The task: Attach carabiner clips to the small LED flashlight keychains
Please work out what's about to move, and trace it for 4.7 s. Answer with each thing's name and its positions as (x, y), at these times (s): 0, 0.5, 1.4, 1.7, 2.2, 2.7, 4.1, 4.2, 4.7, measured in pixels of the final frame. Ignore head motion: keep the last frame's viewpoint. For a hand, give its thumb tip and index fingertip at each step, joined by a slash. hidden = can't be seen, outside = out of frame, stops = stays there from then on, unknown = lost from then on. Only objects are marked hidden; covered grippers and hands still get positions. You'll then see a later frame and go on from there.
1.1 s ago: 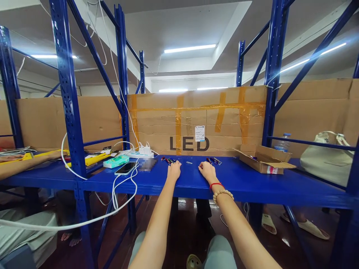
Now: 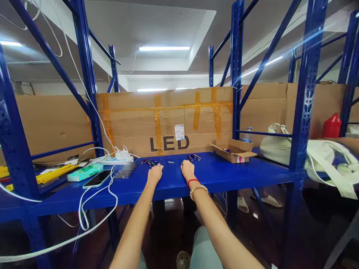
left hand: (163, 166)/(161, 167) (166, 167)/(165, 167) (166, 167)/(165, 167) (167, 167)/(168, 169) (168, 168)/(170, 169) (168, 167)/(169, 167) (167, 170)/(166, 171) stops
right hand: (181, 164)/(183, 164) (169, 159)/(170, 160) (168, 163)/(167, 164) (168, 165)/(167, 166) (169, 165)/(169, 167) (168, 163)/(169, 167) (168, 170)/(168, 169) stops

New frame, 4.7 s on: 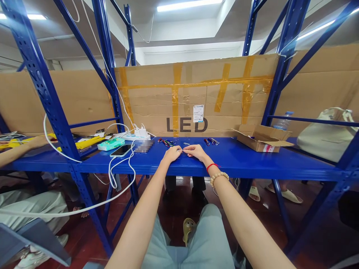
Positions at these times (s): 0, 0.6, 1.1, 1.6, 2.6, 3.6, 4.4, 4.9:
left hand: (183, 150)/(181, 151) (183, 150)/(181, 151) (183, 150)/(181, 152) (183, 150)/(181, 152) (183, 150)/(182, 151) (184, 149)/(185, 153) (186, 136)/(188, 141) (190, 141)/(190, 146)
right hand: (184, 150)/(184, 149) (184, 150)/(183, 149) (184, 150)/(183, 150) (183, 150)/(183, 150) (184, 150)/(183, 150) (185, 149)/(185, 148) (185, 136)/(187, 138) (188, 141)/(190, 144)

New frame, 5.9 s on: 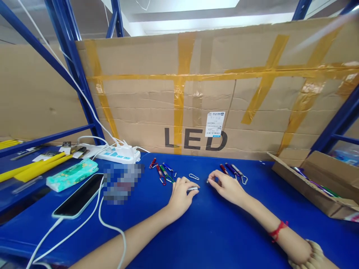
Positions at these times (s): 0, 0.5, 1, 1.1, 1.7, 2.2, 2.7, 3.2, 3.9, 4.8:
silver mini flashlight body: (192, 189) (195, 185) (199, 193) (201, 195) (200, 198) (197, 193) (200, 197) stops
small silver flashlight end cap: (202, 187) (201, 184) (205, 191) (206, 194) (205, 197) (205, 192) (207, 196) stops
left hand: (197, 189)/(200, 187) (200, 187)/(203, 185) (202, 191)/(207, 198) (204, 195)/(205, 205) (201, 197)/(206, 204) (203, 193)/(203, 203) (205, 197)/(208, 206) (203, 198)/(210, 200) (201, 196)/(209, 198) (201, 198)/(206, 192)
right hand: (209, 179)/(209, 182) (202, 182)/(204, 184) (206, 193)/(207, 193) (207, 197)/(209, 196) (202, 202)/(205, 201) (206, 194)/(205, 189) (209, 193)/(208, 195) (205, 195)/(206, 198) (203, 196)/(206, 197) (203, 198)/(207, 201)

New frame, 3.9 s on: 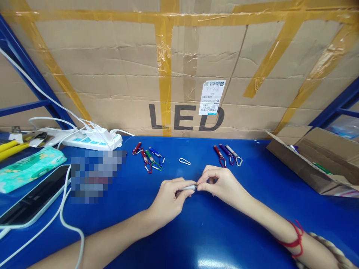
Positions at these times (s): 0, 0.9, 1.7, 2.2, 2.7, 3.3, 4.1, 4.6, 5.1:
left hand: (191, 188)/(200, 188) (191, 189)/(198, 182) (192, 190)/(201, 186) (192, 191)/(200, 187) (194, 194)/(191, 196) (193, 193)/(194, 195) (191, 194)/(201, 191) (189, 186)/(196, 183) (191, 192)/(199, 191)
right hand: (194, 186)/(197, 186) (194, 190)/(198, 191) (193, 189)/(198, 191) (195, 187)/(198, 188) (196, 191)/(199, 194) (194, 192)/(200, 195) (193, 195)/(200, 197) (195, 183)/(194, 176) (199, 190)/(194, 192)

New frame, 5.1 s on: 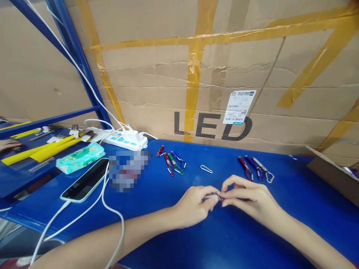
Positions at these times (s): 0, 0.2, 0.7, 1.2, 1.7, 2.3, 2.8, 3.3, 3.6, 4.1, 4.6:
silver mini flashlight body: (211, 197) (212, 198) (215, 204) (215, 201) (214, 199) (214, 196) (211, 191) (214, 197) (215, 197) (215, 198) (216, 204)
small silver flashlight end cap: (220, 197) (220, 200) (222, 203) (222, 201) (221, 199) (220, 195) (217, 190) (220, 197) (221, 196) (221, 199) (220, 203)
left hand: (215, 200)/(224, 201) (216, 201)/(223, 206) (218, 206)/(217, 213) (218, 203)/(216, 210) (218, 204)/(217, 208) (218, 200)/(219, 200) (214, 193)/(218, 194) (217, 198)/(217, 206) (219, 202)/(224, 203) (216, 201)/(222, 202) (214, 206)/(219, 206)
right hand: (225, 199)/(219, 200) (224, 199)/(222, 205) (223, 198)/(225, 205) (224, 197)/(224, 203) (221, 196)/(223, 201) (220, 194)/(224, 196) (222, 195)/(220, 189) (225, 197)/(222, 196) (223, 196)/(224, 195) (218, 196)/(223, 201) (216, 205)/(224, 209)

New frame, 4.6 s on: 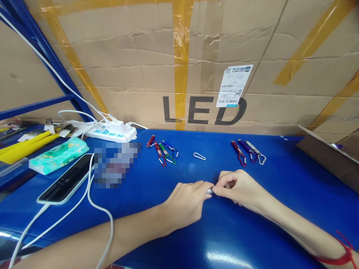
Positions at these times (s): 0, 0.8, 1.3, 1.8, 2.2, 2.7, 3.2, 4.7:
silver mini flashlight body: (209, 191) (206, 184) (206, 183) (208, 190) (207, 192) (203, 184) (200, 180) (197, 177)
small silver flashlight end cap: (213, 191) (212, 183) (212, 183) (215, 189) (213, 191) (211, 181) (211, 176) (215, 181)
left hand: (207, 194)/(212, 193) (208, 186)/(213, 183) (208, 186)/(212, 186) (209, 191)/(213, 194) (208, 194)/(212, 195) (210, 186)/(208, 182) (211, 181)/(209, 175) (209, 176)/(209, 173)
right hand: (209, 193)/(217, 196) (212, 184)/(216, 185) (214, 183)/(215, 182) (211, 189)/(216, 190) (210, 193)/(215, 193) (211, 180)/(211, 180) (215, 173)/(208, 175) (232, 151)/(247, 175)

